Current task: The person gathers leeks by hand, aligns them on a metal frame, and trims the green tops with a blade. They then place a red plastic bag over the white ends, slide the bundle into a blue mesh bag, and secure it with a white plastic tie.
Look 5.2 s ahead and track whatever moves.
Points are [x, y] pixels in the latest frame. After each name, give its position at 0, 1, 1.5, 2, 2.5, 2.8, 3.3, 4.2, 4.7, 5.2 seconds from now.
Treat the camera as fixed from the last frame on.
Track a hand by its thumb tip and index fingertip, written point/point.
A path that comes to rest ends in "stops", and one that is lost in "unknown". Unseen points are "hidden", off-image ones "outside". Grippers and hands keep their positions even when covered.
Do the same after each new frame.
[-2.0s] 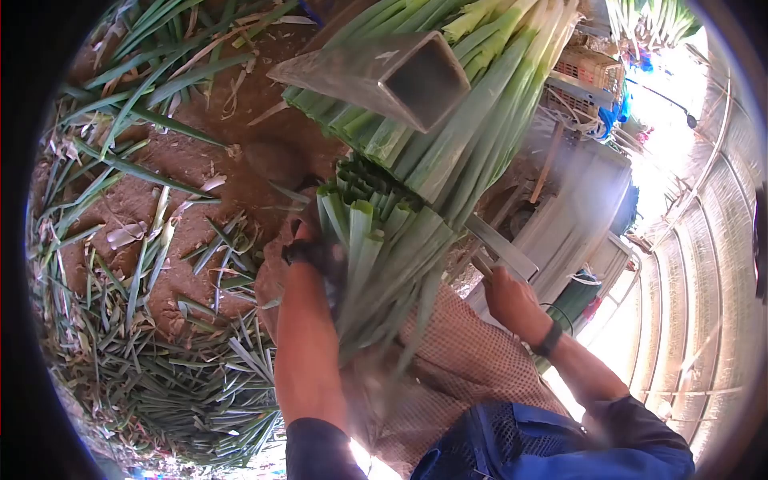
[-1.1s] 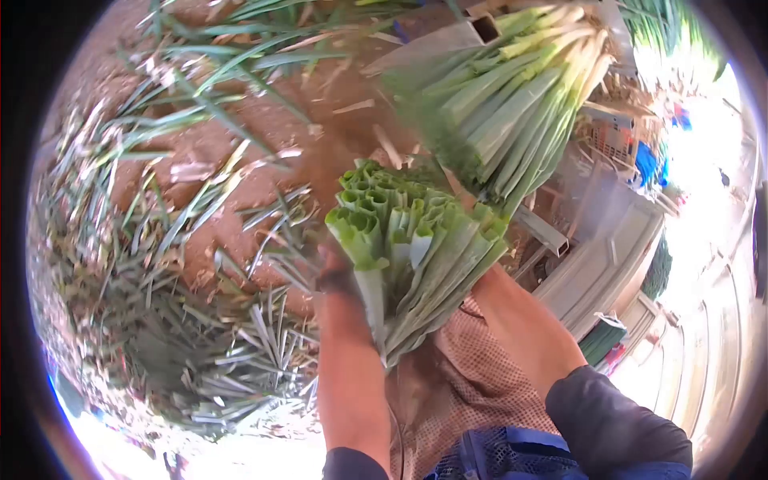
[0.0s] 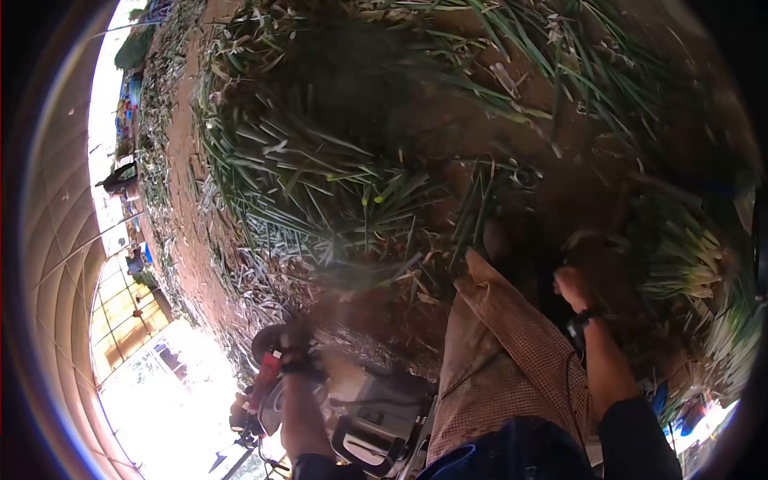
left hand: [308, 278]/[306, 269] [516, 331]/[513, 332] [519, 318]/[517, 323] [516, 320]/[518, 322] [515, 325]/[515, 325] [513, 327]/[512, 326] [513, 326]/[513, 326] [525, 323]/[526, 320] [515, 327]/[516, 324] [511, 326]/[513, 325]
right hand: [555, 274]/[552, 279] [611, 243]/[611, 243] [589, 218]/[591, 222] [627, 204]/[628, 203] [632, 212]/[633, 212] [631, 211]/[633, 212] [632, 209]/[634, 211] [630, 237]/[630, 238] [636, 248]/[636, 250] [563, 269]/[566, 255]

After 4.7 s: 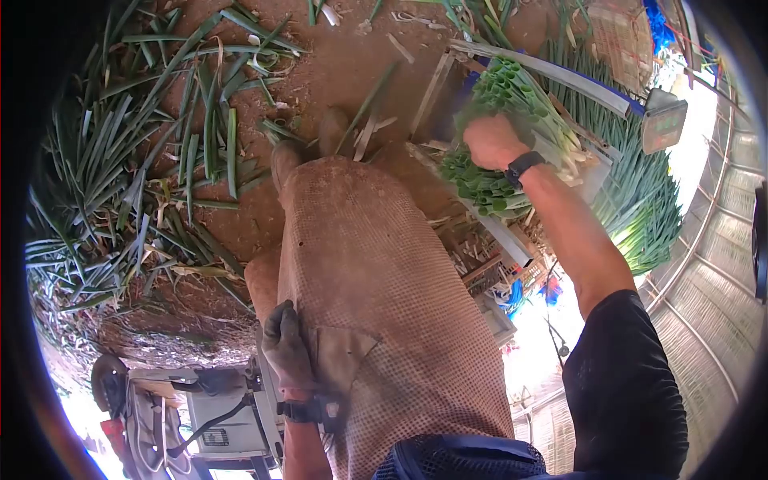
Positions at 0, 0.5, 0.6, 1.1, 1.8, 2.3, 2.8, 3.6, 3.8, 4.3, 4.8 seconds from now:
bundle of trimmed leeks: [528, 126] [528, 126] [528, 126] [528, 126] [528, 126] [520, 145] [520, 146] [522, 153] [522, 151] [514, 146] [506, 149]
left hand: [288, 314]/[288, 306] [281, 313]/[284, 308] [283, 314]/[286, 311] [347, 319]/[338, 315] [558, 275]/[556, 270] [554, 206]/[564, 191] [557, 185]/[563, 177] [574, 163]/[576, 148] [572, 163]/[575, 147] [572, 161]/[573, 145] [569, 159]/[569, 142]
right hand: [480, 144]/[480, 148] [335, 212]/[336, 176] [352, 239]/[358, 227] [470, 288]/[464, 280] [535, 279]/[529, 283] [580, 192]/[584, 184] [577, 192]/[579, 188] [591, 172]/[592, 169] [590, 171]/[590, 169] [577, 162]/[576, 159] [595, 225]/[593, 217]

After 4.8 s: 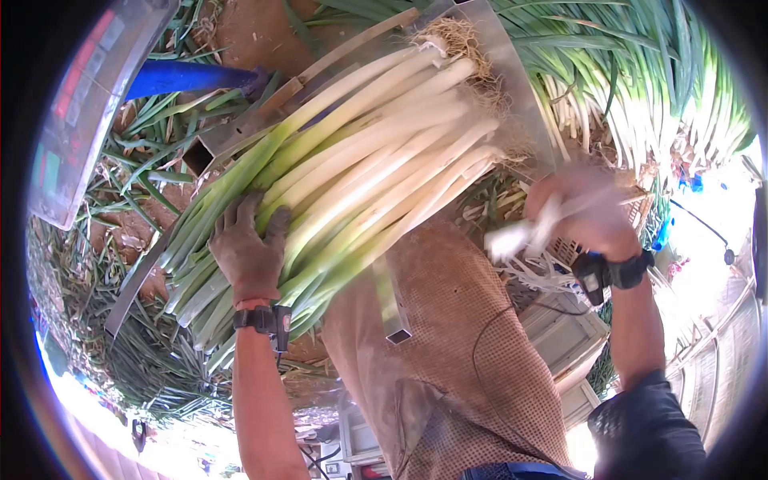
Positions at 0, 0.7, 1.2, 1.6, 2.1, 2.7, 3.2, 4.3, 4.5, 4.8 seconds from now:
bundle of trimmed leeks: [342, 186] [320, 190] [334, 162] [345, 154] [334, 176] [329, 190] [322, 185] [316, 205] [316, 205] [326, 203]
metal end plate: [510, 84] [510, 84] [510, 84] [510, 84] [510, 84] [464, 82] [509, 78] stops
left hand: [287, 209]/[258, 194] [259, 210]/[238, 198] [268, 212]/[250, 199] [293, 191]/[267, 181] [283, 192]/[262, 182] [283, 189]/[267, 181] [283, 188]/[264, 173] [342, 367]/[336, 360] [311, 329]/[300, 320] [350, 290]/[336, 275]
right hand: [537, 222]/[519, 200] [419, 98]/[421, 90] [400, 149]/[403, 132] [408, 170]/[411, 153] [587, 141]/[579, 133] [478, 108]/[463, 106] [539, 209]/[537, 213] [515, 264]/[515, 263] [516, 250]/[518, 248] [434, 163]/[439, 157]

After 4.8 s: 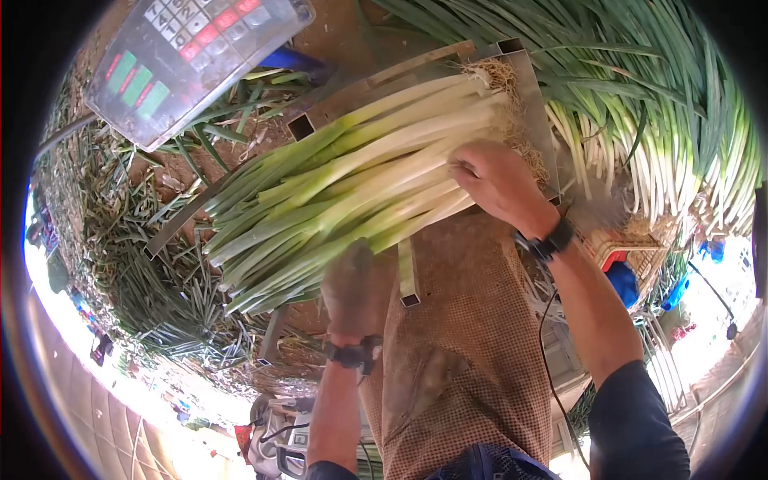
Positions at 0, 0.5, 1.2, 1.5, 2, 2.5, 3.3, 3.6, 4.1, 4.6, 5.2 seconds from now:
bundle of trimmed leeks: [366, 186] [333, 194] [333, 194] [333, 194] [377, 194] [342, 186] [342, 186] [342, 186] [396, 166] [394, 165] [332, 149]
metal end plate: [534, 114] [534, 114] [534, 114] [534, 114] [534, 114] [534, 114] [534, 114] [534, 114] [515, 93] [599, 90] [596, 97]
single trimmed leek: hidden [359, 213] [606, 95] [593, 74] hidden hidden hidden hidden hidden hidden hidden
pair of trimmed leeks: hidden hidden hidden hidden hidden [398, 245] [559, 121] hidden hidden hidden hidden
left hand: [370, 255]/[362, 242] [385, 249]/[376, 242] [621, 238]/[625, 184] [519, 260]/[520, 215] [364, 280]/[362, 266] [389, 271]/[389, 261] [525, 217]/[498, 156] [352, 224]/[321, 207] [334, 199]/[313, 187] [333, 199]/[308, 188] [319, 201]/[291, 187]
right hand: [454, 171]/[460, 168] [410, 195]/[410, 193] [600, 234]/[605, 217] [611, 179]/[615, 163] [481, 198]/[481, 199] [439, 227]/[437, 226] [603, 222]/[605, 209] [571, 191]/[571, 182] [544, 155]/[551, 167] [630, 154]/[631, 141] [597, 277]/[593, 280]

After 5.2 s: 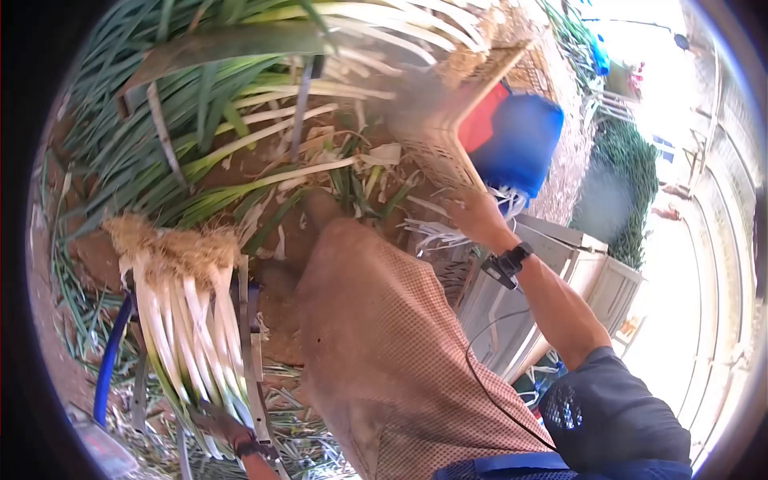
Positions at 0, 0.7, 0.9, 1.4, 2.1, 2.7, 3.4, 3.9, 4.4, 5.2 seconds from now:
bundle of trimmed leeks: [190, 330] [199, 313] [191, 328] stops
red plastic bag: [482, 116] [471, 124] [494, 123] [462, 161] [364, 204] [327, 266] [308, 282] [278, 279] [296, 261] [334, 267]
left hand: [198, 402]/[186, 405] [339, 325]/[316, 322] [345, 304]/[339, 299] [432, 182]/[420, 195] [333, 249]/[333, 249] [337, 316]/[325, 308] [312, 303]/[314, 301] [306, 317]/[295, 304] [283, 335]/[295, 318] [287, 327]/[286, 311]
right hand: [449, 196]/[452, 201] [485, 131]/[488, 135] [511, 134]/[508, 141] [481, 161]/[464, 163] [365, 269]/[358, 266] [358, 220]/[343, 225] [332, 301]/[334, 301] [339, 268]/[340, 272] [351, 278]/[334, 283] [369, 286]/[356, 281]

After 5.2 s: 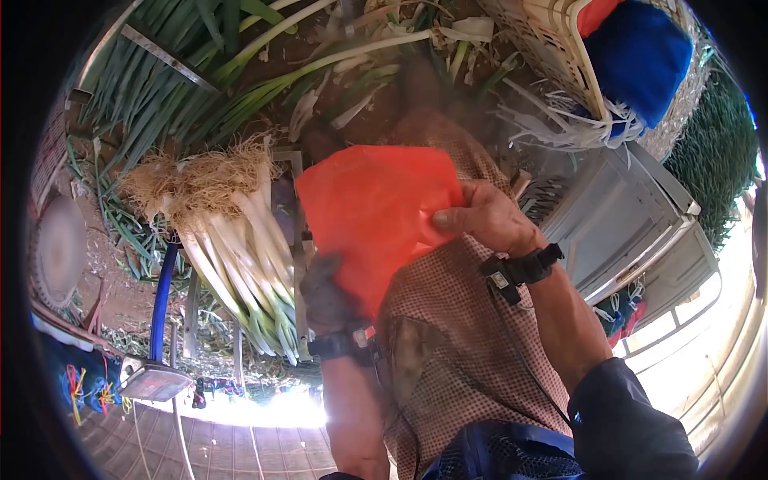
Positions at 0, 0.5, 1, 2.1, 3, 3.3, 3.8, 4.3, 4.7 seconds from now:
red plastic bag: [378, 210] [410, 192] [385, 196] [405, 264] [215, 184] [215, 153] [224, 164] [209, 173] [203, 178]
left hand: [331, 255]/[334, 228] [348, 242]/[335, 227] [370, 228]/[361, 218] [371, 307]/[362, 285] [158, 187]/[155, 178] [168, 198]/[167, 178] [182, 221]/[183, 206] [161, 230]/[178, 238] [170, 222]/[176, 233]
right hand: [435, 219]/[420, 205] [438, 208]/[444, 206] [434, 175]/[436, 163] [449, 237]/[424, 233] [235, 162]/[237, 151] [240, 147]/[238, 146] [261, 188]/[250, 172] [260, 201]/[255, 206] [261, 214]/[258, 211]

